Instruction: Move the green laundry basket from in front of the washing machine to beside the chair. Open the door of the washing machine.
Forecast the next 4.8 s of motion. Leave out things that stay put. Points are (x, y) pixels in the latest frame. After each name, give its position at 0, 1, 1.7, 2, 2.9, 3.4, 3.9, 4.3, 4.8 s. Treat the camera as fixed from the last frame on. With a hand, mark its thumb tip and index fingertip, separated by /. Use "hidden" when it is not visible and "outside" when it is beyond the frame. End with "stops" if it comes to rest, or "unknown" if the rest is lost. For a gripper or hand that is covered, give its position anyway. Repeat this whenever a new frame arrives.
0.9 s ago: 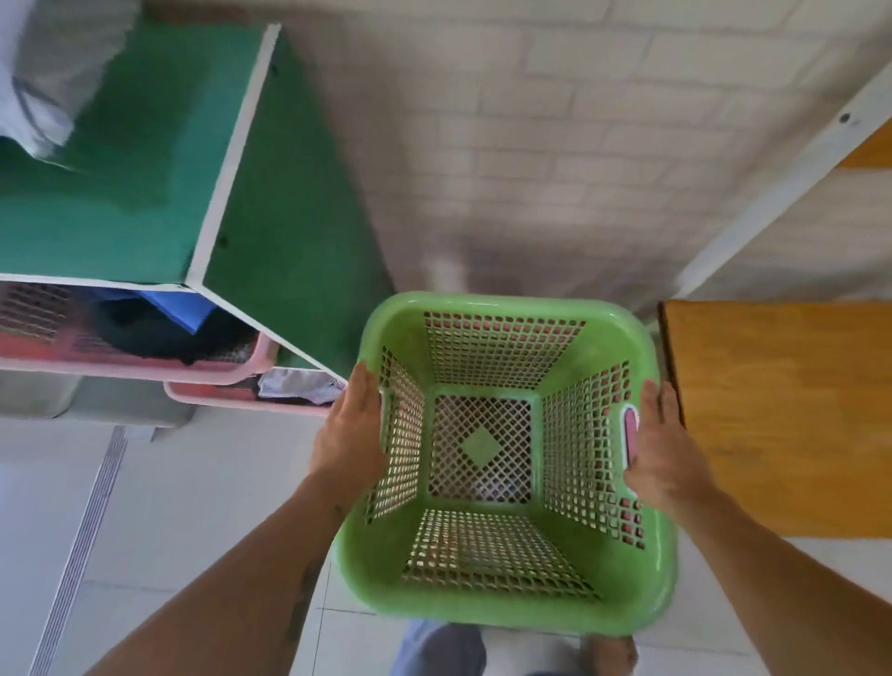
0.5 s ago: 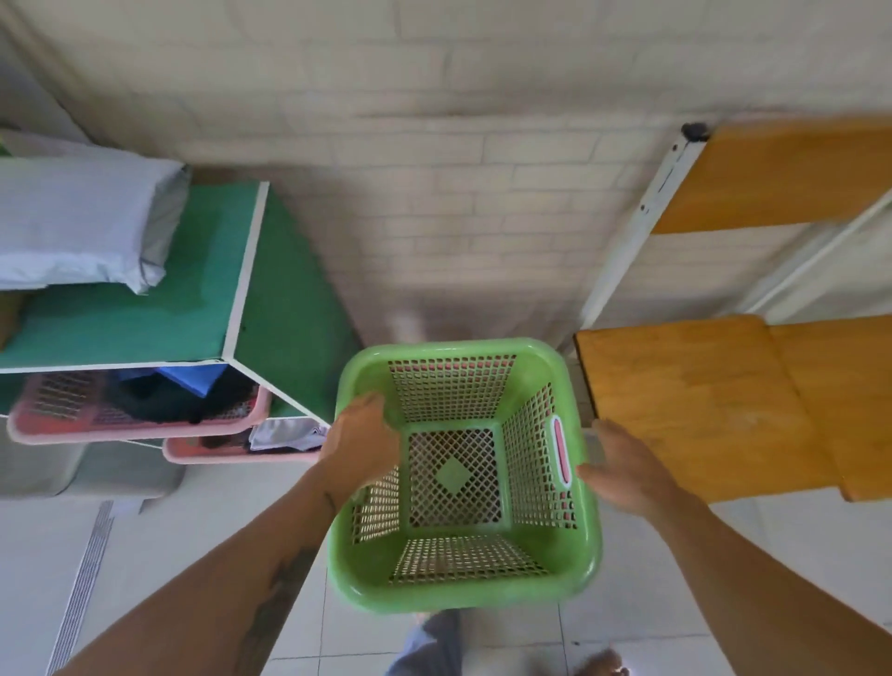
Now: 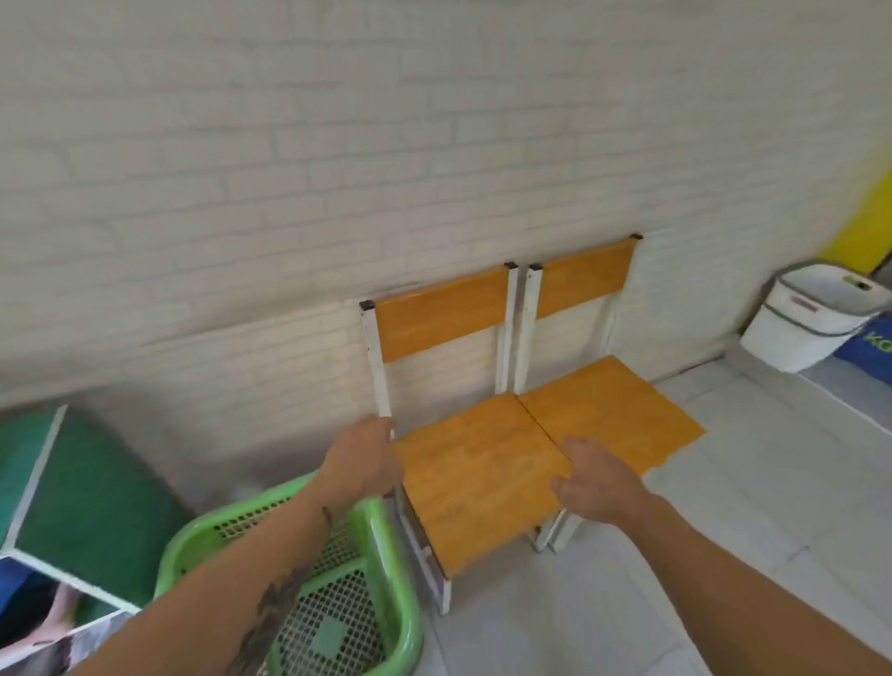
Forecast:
left hand: (390, 455)/(394, 426) outside outside outside outside outside outside outside outside
right hand: (549, 477)/(553, 467) outside outside outside outside outside outside outside outside

